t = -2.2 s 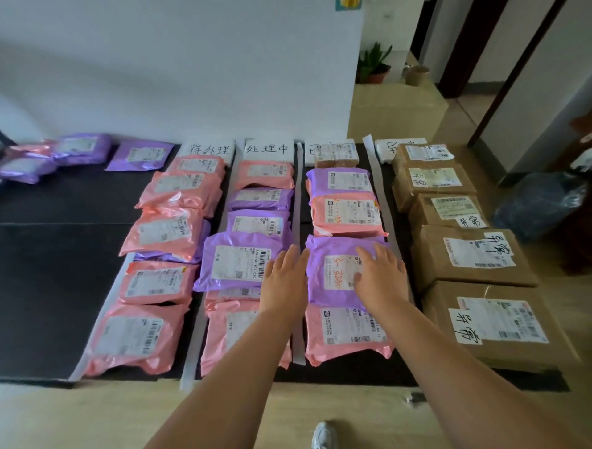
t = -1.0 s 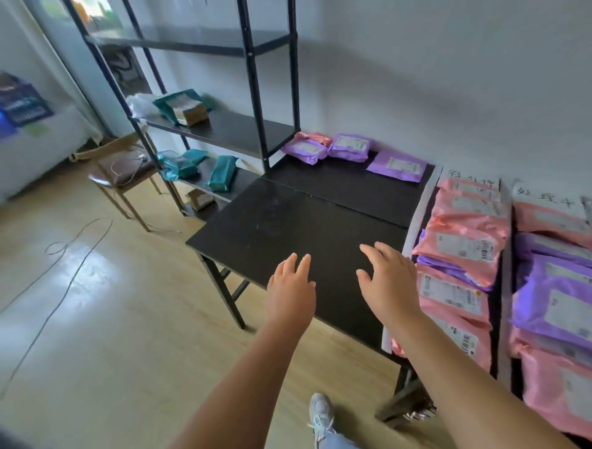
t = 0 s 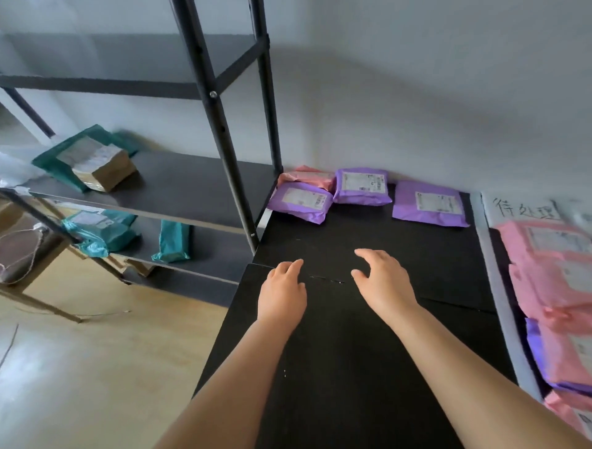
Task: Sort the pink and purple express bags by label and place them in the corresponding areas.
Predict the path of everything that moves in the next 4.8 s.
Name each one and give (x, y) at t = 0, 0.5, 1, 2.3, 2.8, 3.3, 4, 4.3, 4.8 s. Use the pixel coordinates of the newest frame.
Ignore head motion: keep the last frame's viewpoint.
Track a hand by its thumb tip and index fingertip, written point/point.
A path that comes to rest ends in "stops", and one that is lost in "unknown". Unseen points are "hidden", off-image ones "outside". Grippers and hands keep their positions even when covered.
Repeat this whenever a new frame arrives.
purple express bag with white label: (301, 201) (301, 201) (301, 202) (302, 208) (315, 216) (376, 231) (416, 235) (428, 237) (423, 233)
left hand: (299, 278)/(296, 253) (290, 216)/(290, 201) (293, 218)/(295, 198) (285, 221)/(293, 202) (294, 228)/(302, 209) (356, 208)/(351, 202) (381, 177)/(394, 196) (396, 183)/(393, 210) (370, 166)/(366, 186)
right hand: (355, 269)/(357, 248) (324, 213)/(332, 207) (323, 206)/(327, 213) (326, 219)/(329, 220) (347, 221)/(343, 221) (412, 201)/(408, 202) (496, 201)/(495, 206) (517, 199)/(503, 208) (527, 182)/(550, 198)

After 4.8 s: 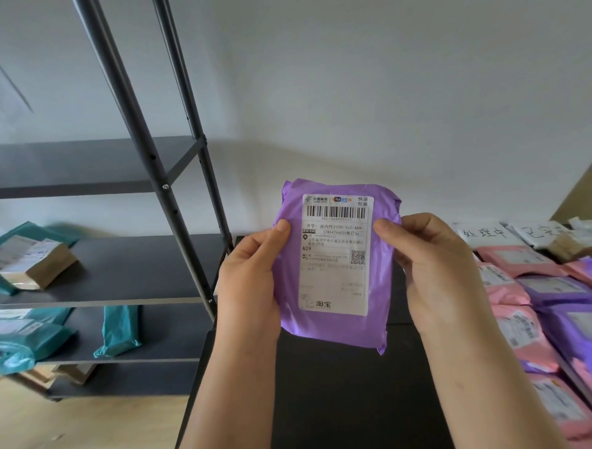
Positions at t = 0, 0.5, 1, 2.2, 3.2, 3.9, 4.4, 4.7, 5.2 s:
purple express bag with white label: (335, 264) (342, 242) (346, 245) (361, 233) (447, 357) (566, 386) (551, 382) (534, 389) (542, 396)
left hand: (290, 228)/(291, 240) (292, 219)/(307, 231) (313, 226)/(308, 248) (339, 241)/(339, 230) (449, 334)/(453, 338) (519, 367)/(470, 329) (548, 409)/(547, 412) (549, 419)/(536, 420) (534, 396)/(492, 372)
right hand: (378, 223)/(388, 230) (384, 232)/(379, 238) (385, 230)/(376, 228) (399, 255)/(402, 252) (506, 353)/(508, 344) outside outside outside outside

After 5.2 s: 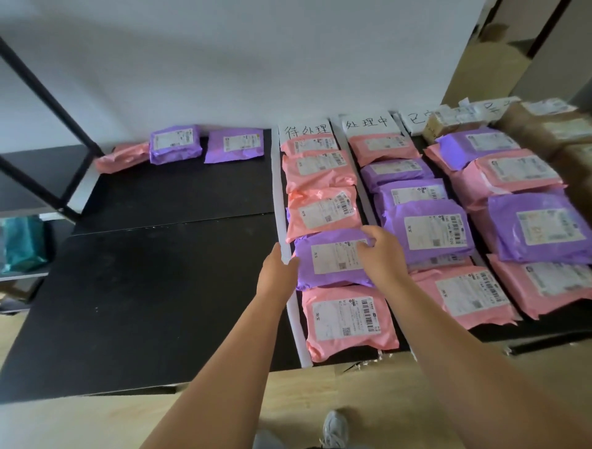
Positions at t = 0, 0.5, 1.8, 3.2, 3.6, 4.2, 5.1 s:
purple express bag with white label: (333, 258) (348, 257) stops
purple express bag with red handwriting: (235, 144) (235, 144) (234, 143) (178, 142) (115, 154) (76, 141) (72, 128)
left hand: (297, 254)/(278, 241) (204, 224)/(189, 207) (215, 163)/(214, 151) (125, 126)/(124, 122) (47, 133)/(47, 134) outside outside
right hand: (363, 242)/(361, 226) (261, 216)/(264, 205) (249, 147)/(257, 149) (199, 118)/(196, 114) (125, 119)/(121, 113) (70, 142)/(86, 136) (53, 89)/(40, 101)

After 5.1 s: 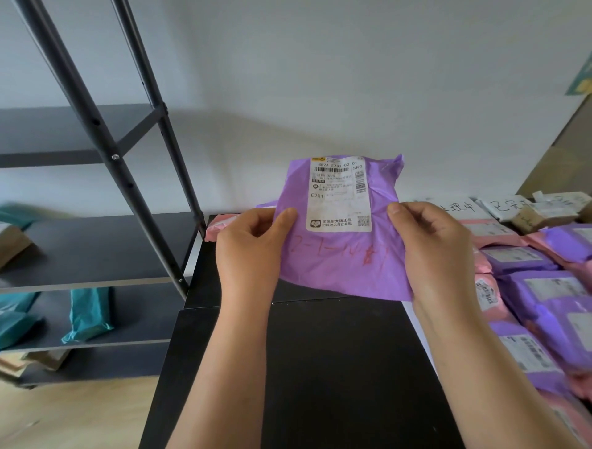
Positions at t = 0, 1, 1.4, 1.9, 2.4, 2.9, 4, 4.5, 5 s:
purple express bag with red handwriting: (342, 227) (343, 215) (346, 218) (355, 219) (343, 197) (344, 191) (345, 224) (395, 315) outside
left hand: (290, 204)/(288, 213) (276, 185)/(278, 221) (281, 183)/(282, 217) (317, 200)/(319, 214) (291, 202)/(288, 200) (290, 203)/(289, 204) (291, 191)/(292, 203) (361, 277)/(372, 280) outside/(581, 316)
right hand: (393, 203)/(389, 215) (402, 193)/(402, 217) (410, 198)/(409, 224) (402, 203)/(400, 208) (393, 209)/(390, 211) (391, 206)/(393, 204) (419, 194)/(417, 190) (450, 303)/(454, 283) outside

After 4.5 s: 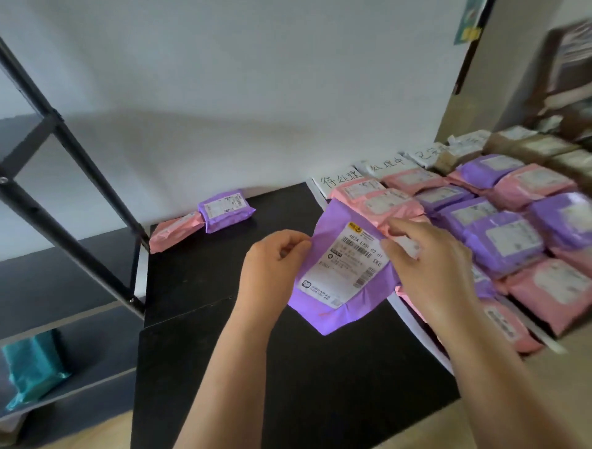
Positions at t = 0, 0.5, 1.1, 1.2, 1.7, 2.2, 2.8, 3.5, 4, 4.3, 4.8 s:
purple express bag with red handwriting: (342, 268) (563, 289) outside outside outside outside (579, 213) (572, 218) (568, 219) (569, 219) (585, 214)
left hand: (305, 241)/(316, 242) (505, 240)/(485, 226) outside outside outside (583, 218)/(576, 213) (571, 225)/(559, 205) (568, 226)/(548, 209) (564, 228)/(545, 209) (564, 228)/(545, 210) (576, 221)/(558, 204)
right hand: (386, 243)/(386, 225) outside outside outside outside outside outside/(580, 193) (590, 219)/(569, 200) (584, 223)/(567, 200) (583, 223)/(567, 200) outside/(582, 193)

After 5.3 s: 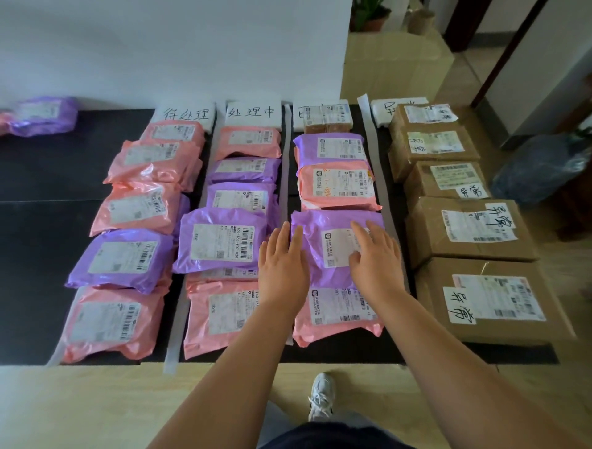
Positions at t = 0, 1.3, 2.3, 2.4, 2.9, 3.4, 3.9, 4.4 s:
small purple express bag with white label: (43, 116) (43, 116) (43, 116) (43, 116) (43, 116) (52, 119) (21, 121) outside
left hand: (299, 249)/(295, 224) outside outside outside outside (9, 124)/(13, 115) outside outside
right hand: (356, 250)/(357, 219) outside outside outside (19, 120)/(34, 106) (52, 122)/(62, 118) (16, 108)/(20, 108) outside

